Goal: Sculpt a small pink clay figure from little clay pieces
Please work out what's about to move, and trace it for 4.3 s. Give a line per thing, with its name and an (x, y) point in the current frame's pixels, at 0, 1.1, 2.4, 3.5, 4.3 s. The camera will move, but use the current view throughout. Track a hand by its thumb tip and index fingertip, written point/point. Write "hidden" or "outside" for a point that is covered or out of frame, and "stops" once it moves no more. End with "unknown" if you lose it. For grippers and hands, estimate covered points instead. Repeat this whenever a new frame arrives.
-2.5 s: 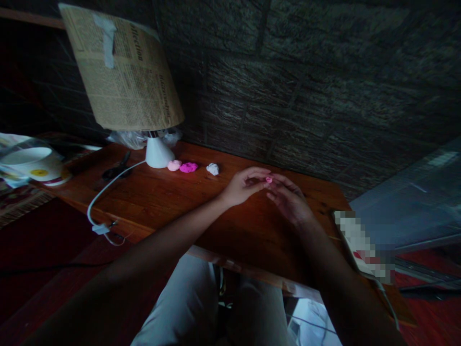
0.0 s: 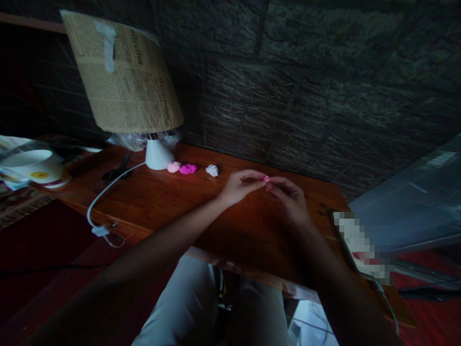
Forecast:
small shaped pink clay piece: (267, 179) (267, 179) (314, 189) (306, 200) (304, 206)
left hand: (268, 184)/(267, 179) (266, 186)/(266, 183) (259, 189)/(261, 190) stops
right hand: (268, 185)/(268, 181) (269, 182)/(269, 180) (308, 190)/(311, 189) (303, 202)/(303, 199) (309, 201)/(307, 200)

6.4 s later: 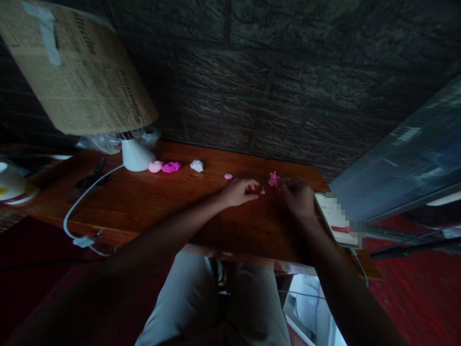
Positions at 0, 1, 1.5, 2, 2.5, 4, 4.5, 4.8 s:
small shaped pink clay piece: (263, 191) (267, 181) (266, 182) (267, 182) (268, 184) hidden hidden hidden
small pink clay ball: (228, 176) (228, 176) (228, 176) (228, 176) (228, 176) (235, 172) (239, 177) (238, 176)
left hand: (257, 198)/(259, 189) (264, 183)/(268, 183) (264, 184)/(267, 183) (264, 182)/(268, 183) (262, 185)/(266, 181) (235, 177)/(237, 167) (242, 175)/(240, 178) (241, 174)/(240, 178)
right hand: (281, 181)/(277, 183) (287, 180)/(281, 181) (286, 181)/(282, 182) (285, 180)/(281, 182) (288, 180)/(284, 182) (237, 173)/(232, 176) (239, 181)/(236, 179) (240, 178)/(236, 177)

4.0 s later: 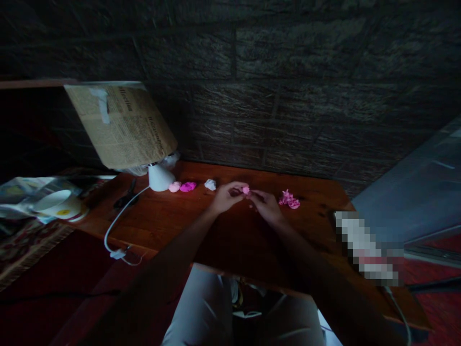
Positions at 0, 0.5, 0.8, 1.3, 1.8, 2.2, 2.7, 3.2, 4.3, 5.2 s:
small pink clay ball: (246, 190) (250, 195) (249, 194) (250, 194) (248, 191) (232, 183) (246, 192) (247, 192) (247, 194) (243, 190)
left hand: (246, 196)/(247, 186) (252, 195)/(251, 197) (251, 194)/(251, 196) (253, 195)/(252, 196) (249, 188)/(249, 191) (235, 178)/(235, 181) (249, 194)/(247, 191) (247, 194)/(250, 189) (247, 196)/(250, 193) (244, 190)/(248, 185)
right hand: (247, 192)/(243, 194) (249, 200)/(247, 198) (250, 198)/(246, 197) (251, 197)/(248, 197) (253, 191)/(249, 191) (253, 193)/(251, 195) (252, 194)/(249, 195) (253, 195)/(249, 194) (248, 200)/(245, 195) (251, 201)/(250, 199)

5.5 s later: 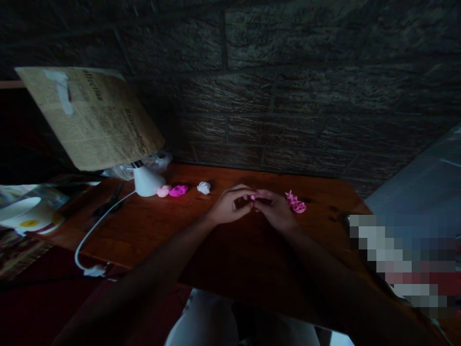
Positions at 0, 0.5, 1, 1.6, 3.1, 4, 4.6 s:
tiny pink clay bit: (253, 197) (250, 195) (251, 198) (249, 195) (251, 195) (244, 188) (252, 196)
left hand: (250, 204)/(258, 197) (251, 198)/(252, 196) (251, 200)/(249, 202) (250, 195)/(250, 199) (248, 197)/(249, 199) (243, 193)/(247, 188) (251, 199)/(255, 195)
right hand: (250, 202)/(248, 195) (252, 195)/(246, 191) (248, 198)/(245, 202) (250, 194)/(250, 194) (251, 198)/(249, 200) (247, 201)/(255, 215) (250, 197)/(248, 202)

